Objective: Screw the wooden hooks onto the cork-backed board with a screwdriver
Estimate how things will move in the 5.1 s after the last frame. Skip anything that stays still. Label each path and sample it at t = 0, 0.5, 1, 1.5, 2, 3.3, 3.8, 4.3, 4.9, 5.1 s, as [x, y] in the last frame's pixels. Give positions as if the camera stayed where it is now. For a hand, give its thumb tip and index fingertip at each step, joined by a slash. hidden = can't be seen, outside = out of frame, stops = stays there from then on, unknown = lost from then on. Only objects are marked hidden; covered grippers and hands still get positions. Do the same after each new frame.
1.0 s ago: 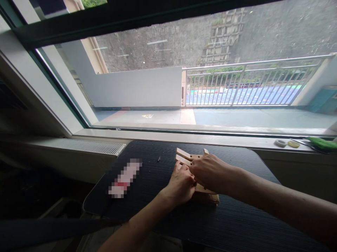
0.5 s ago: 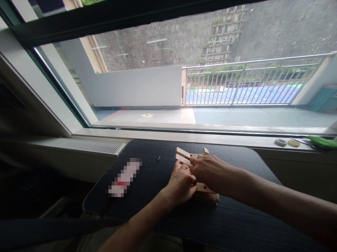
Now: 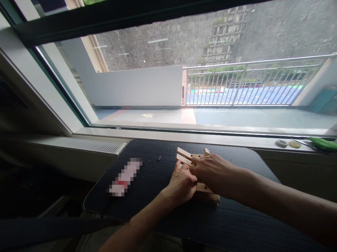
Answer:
left hand: [198, 182]/[201, 181] [198, 183]/[202, 182] [197, 183]/[204, 175] [196, 184]/[202, 174] [201, 184]/[202, 184] [197, 182]/[200, 184] [199, 182]/[204, 179] [197, 181]/[204, 179] [200, 182]/[204, 174] [198, 181]/[204, 178]
right hand: [200, 175]/[195, 176] [197, 175]/[197, 178] [198, 177]/[196, 181] [198, 176]/[195, 181] [203, 179]/[198, 181] [202, 177]/[197, 179] [202, 176]/[201, 180] [202, 176]/[194, 177] stops

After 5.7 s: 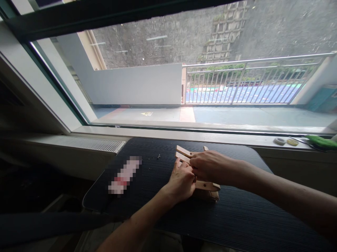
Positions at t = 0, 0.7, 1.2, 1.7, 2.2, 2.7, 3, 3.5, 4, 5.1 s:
left hand: [196, 178]/[200, 178] [196, 180]/[199, 179] [193, 185]/[194, 186] [197, 185]/[194, 187] [196, 182]/[197, 183] [196, 180]/[197, 182] [196, 180]/[196, 183] [196, 180]/[199, 179] [196, 180]/[198, 180] [195, 180]/[196, 181]
right hand: [195, 172]/[199, 175] [205, 174]/[200, 176] stops

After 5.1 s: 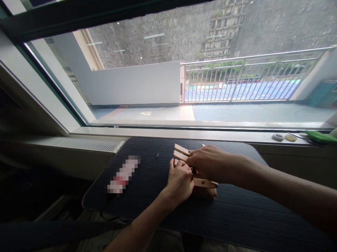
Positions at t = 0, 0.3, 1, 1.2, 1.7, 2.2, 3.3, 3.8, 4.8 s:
right hand: [201, 170]/[199, 172] [194, 168]/[197, 170] [195, 171]/[196, 172] [197, 171]/[195, 169] [194, 171]/[196, 171] [196, 171]/[197, 173] [198, 173]/[198, 176] [198, 172]/[197, 170] [194, 171]/[193, 173]

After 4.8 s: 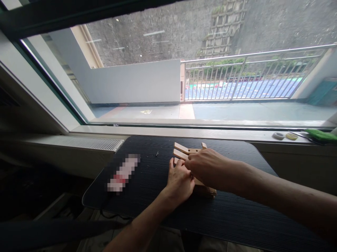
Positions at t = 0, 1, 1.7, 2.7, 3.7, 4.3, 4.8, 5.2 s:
left hand: [194, 176]/[197, 171] [193, 178]/[195, 179] stops
right hand: [193, 170]/[192, 172] [196, 169]/[192, 167] [198, 170]/[194, 168] [200, 170]/[193, 169] [195, 167]/[198, 166] [195, 169]/[199, 170] [195, 169]/[198, 170] [201, 169]/[200, 170]

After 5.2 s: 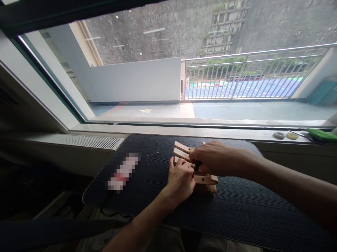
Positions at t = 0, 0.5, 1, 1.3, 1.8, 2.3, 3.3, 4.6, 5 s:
black-handled screwdriver: [197, 165] [196, 163] [193, 165] [193, 171] hidden hidden hidden hidden hidden
left hand: [193, 177]/[196, 177] [194, 181]/[195, 180] [192, 181]/[194, 178] [195, 179]/[195, 177] [194, 180]/[195, 179] [198, 180]/[195, 181] [192, 178]/[194, 179] [195, 176]/[198, 174] [196, 172]/[202, 167]
right hand: [202, 168]/[200, 169] [193, 165]/[198, 169] [191, 166]/[193, 165] [200, 170]/[194, 171] [197, 170]/[194, 170] [197, 169]/[194, 169] [196, 167]/[194, 169] stops

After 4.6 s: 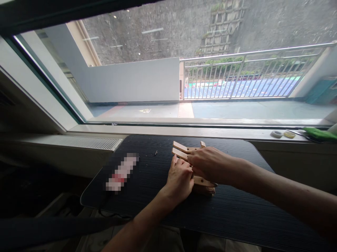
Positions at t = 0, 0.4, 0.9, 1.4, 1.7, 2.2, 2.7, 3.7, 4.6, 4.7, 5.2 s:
black-handled screwdriver: hidden hidden [196, 164] [195, 166] [195, 167] [198, 164] hidden hidden [197, 141] stops
left hand: [194, 175]/[197, 173] [194, 172]/[200, 166] [193, 173]/[197, 173] [193, 173]/[199, 170] [193, 174]/[196, 173] [193, 174]/[197, 172] [193, 174]/[196, 176] [194, 188]/[195, 176] [193, 162]/[191, 159] stops
right hand: [195, 167]/[193, 168] [195, 166]/[193, 168] [197, 165]/[197, 163] [193, 165]/[197, 167] [200, 164]/[199, 169] [196, 167]/[197, 167] [191, 163]/[197, 163] [192, 163]/[194, 163] [194, 139]/[195, 141] stops

